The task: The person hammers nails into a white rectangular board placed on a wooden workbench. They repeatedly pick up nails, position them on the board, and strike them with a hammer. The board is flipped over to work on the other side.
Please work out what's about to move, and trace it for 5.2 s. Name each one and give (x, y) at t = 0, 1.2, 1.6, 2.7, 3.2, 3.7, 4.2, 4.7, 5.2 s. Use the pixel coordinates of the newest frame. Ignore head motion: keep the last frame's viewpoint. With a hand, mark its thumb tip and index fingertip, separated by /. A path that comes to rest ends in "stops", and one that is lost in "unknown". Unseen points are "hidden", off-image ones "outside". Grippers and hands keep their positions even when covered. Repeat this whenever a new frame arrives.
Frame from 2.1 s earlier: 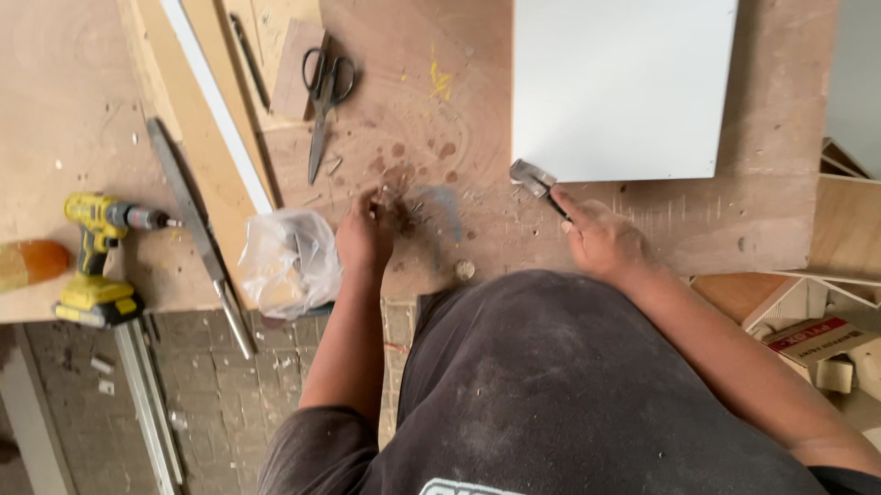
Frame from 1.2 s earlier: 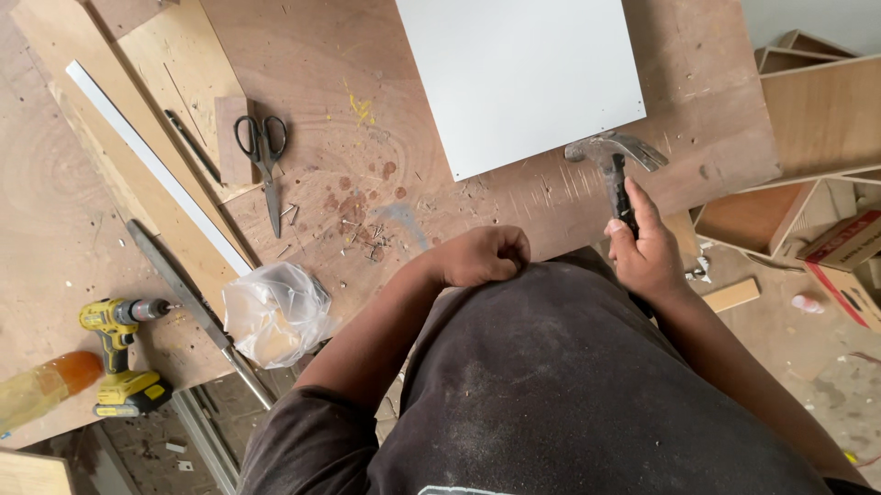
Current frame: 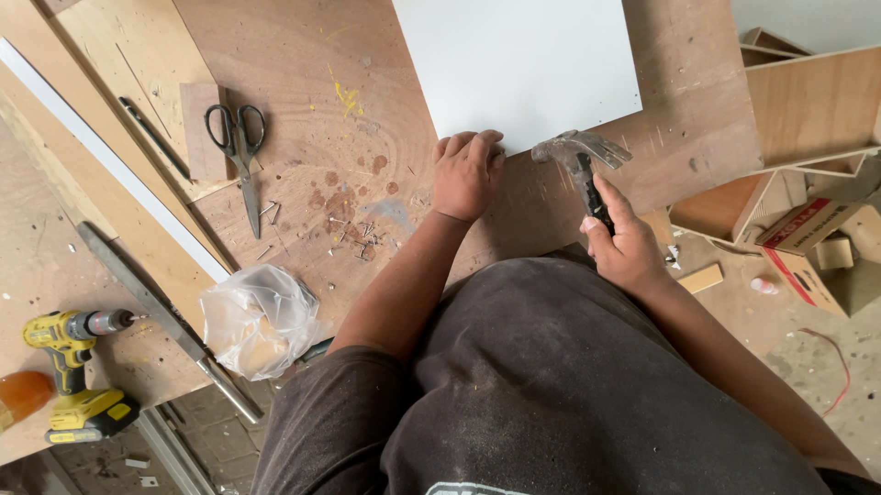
claw hammer with black handle: (589, 187) (576, 173) (569, 174) (553, 177) (556, 180) (573, 178) (561, 179) (656, 109) (701, 55)
white rectangular board: (520, 69) (520, 69) (520, 69) (520, 69) (520, 69) (520, 69) (520, 69) (512, 29) outside
left hand: (500, 157)/(496, 138) (511, 154)/(510, 130) (511, 154)/(511, 128) (503, 163)/(508, 120) (502, 162)/(505, 120) (500, 163)/(506, 119) (486, 159)/(496, 114) (453, 158)/(426, 146) (457, 148)/(486, 144)
right hand: (594, 221)/(597, 176) (581, 203)/(582, 155) (574, 204)/(573, 163) (566, 208)/(559, 172) (568, 212)/(563, 176) (568, 210)/(571, 179) (563, 209)/(560, 176) (633, 121)/(654, 122) (675, 77)/(678, 69)

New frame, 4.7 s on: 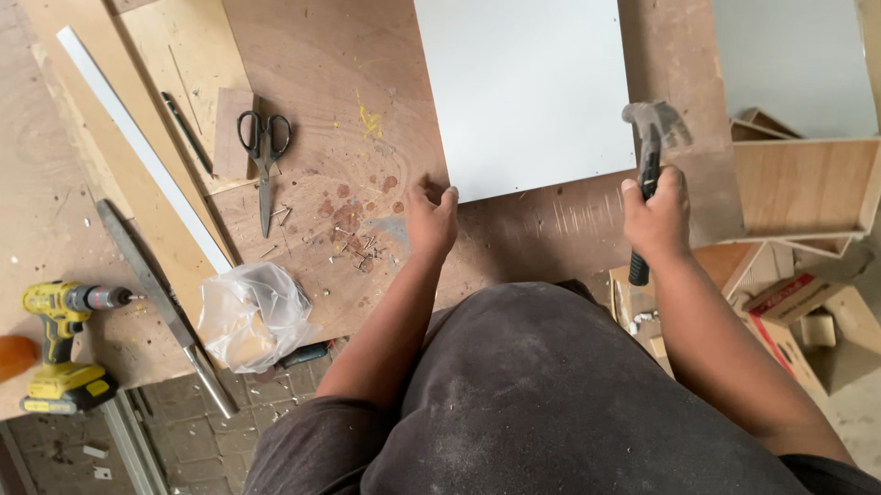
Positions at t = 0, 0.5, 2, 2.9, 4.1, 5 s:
claw hammer with black handle: (648, 172) (688, 131) (562, 198) (723, 175) (779, 50) (675, 56)
white rectangular board: (527, 85) (526, 36) (534, 73) outside (604, 73) (508, 118)
left hand: (460, 190)/(437, 175) (464, 181)/(490, 181) (469, 185)/(453, 184) (515, 133)/(513, 122) (447, 220)/(422, 204) (356, 259)/(357, 267)
right hand: (627, 180)/(646, 183) (664, 147)/(668, 140) (574, 216)/(571, 185) (690, 184)/(697, 190) (762, 15)/(773, 41) (657, 63)/(676, 76)

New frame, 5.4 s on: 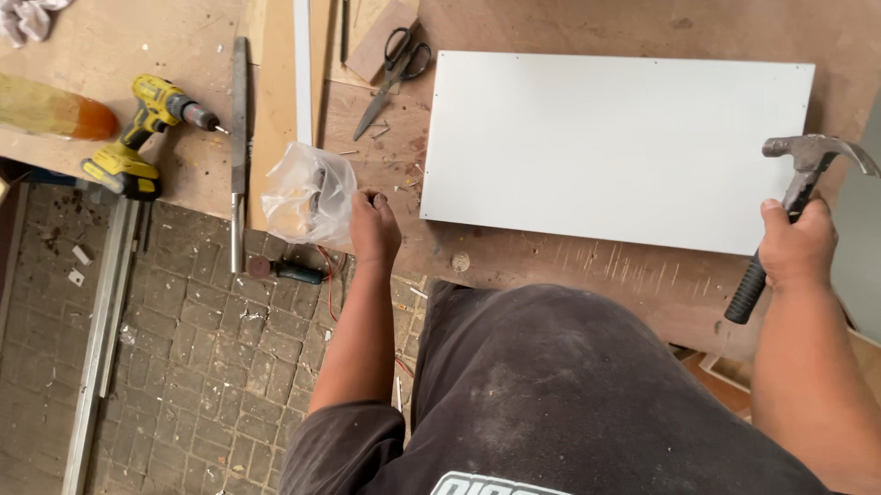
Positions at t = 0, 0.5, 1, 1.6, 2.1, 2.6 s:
claw hammer with black handle: (793, 202) (738, 291) (677, 312) (575, 289) (525, 262) (521, 260)
small metal nail: (372, 197) (549, 227) (491, 219) (499, 221) stops
left hand: (380, 197)/(381, 198) (549, 228)/(554, 224) (495, 225)/(496, 219) stops
right hand: (772, 201)/(784, 208) (713, 286)/(722, 274) (652, 317)/(654, 307) (557, 298)/(562, 296) (518, 281)/(531, 245) (515, 279)/(526, 245)

